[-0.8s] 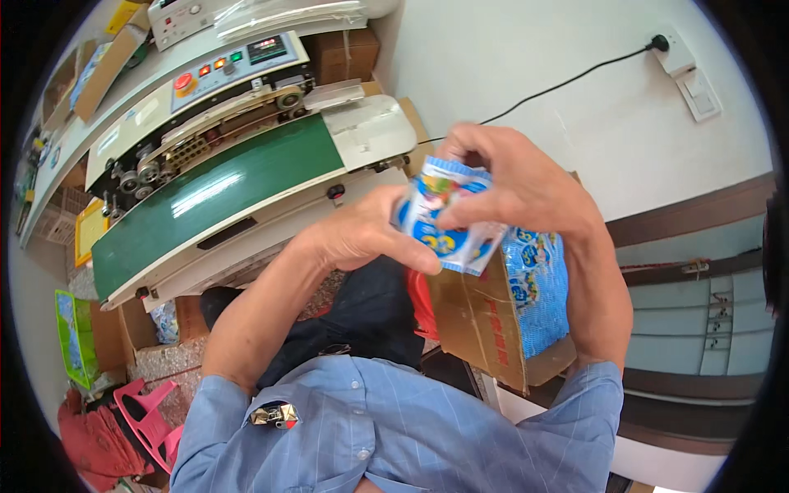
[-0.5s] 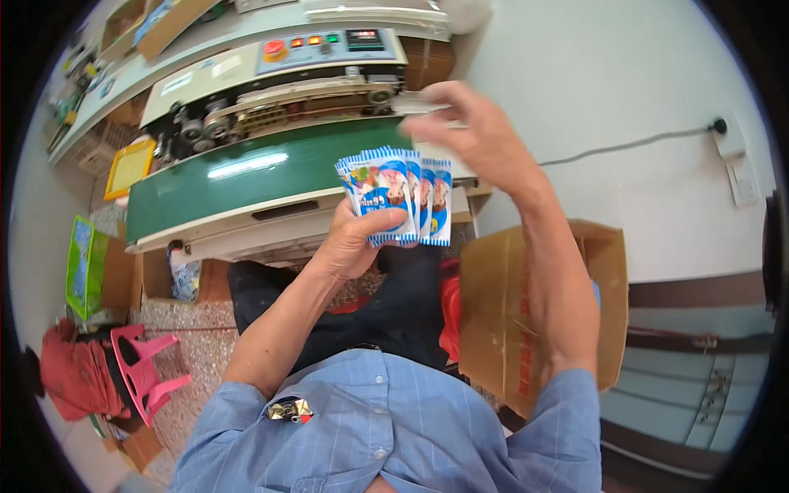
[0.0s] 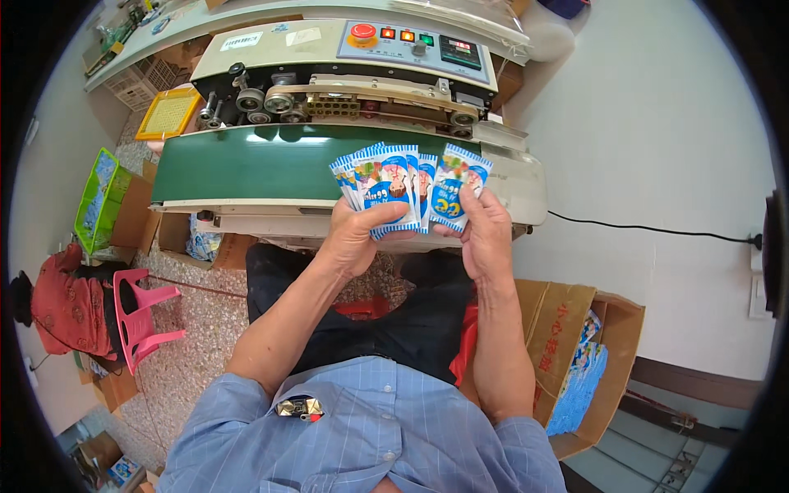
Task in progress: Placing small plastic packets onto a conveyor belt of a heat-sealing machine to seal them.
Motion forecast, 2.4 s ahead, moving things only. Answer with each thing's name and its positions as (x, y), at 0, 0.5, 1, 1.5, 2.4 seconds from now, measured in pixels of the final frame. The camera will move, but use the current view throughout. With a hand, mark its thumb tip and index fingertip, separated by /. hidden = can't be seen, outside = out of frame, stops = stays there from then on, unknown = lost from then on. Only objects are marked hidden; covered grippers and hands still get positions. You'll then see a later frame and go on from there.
stack of blue and white candy packets: (385, 189) (382, 167) (392, 173) (387, 173) (394, 183)
blue and white candy packet: (459, 187) (480, 155) (378, 126) (378, 126) hidden
blue and white candy packet: hidden hidden hidden (484, 160) (305, 132)
left hand: (404, 205)/(402, 181) (398, 180)/(393, 164) (412, 190)/(408, 165) (411, 189)/(401, 167) (414, 193)/(407, 172)
right hand: (468, 188)/(452, 180) (487, 153)/(476, 153) (440, 177)/(429, 180) (497, 163)/(490, 169) (467, 189)/(452, 194)

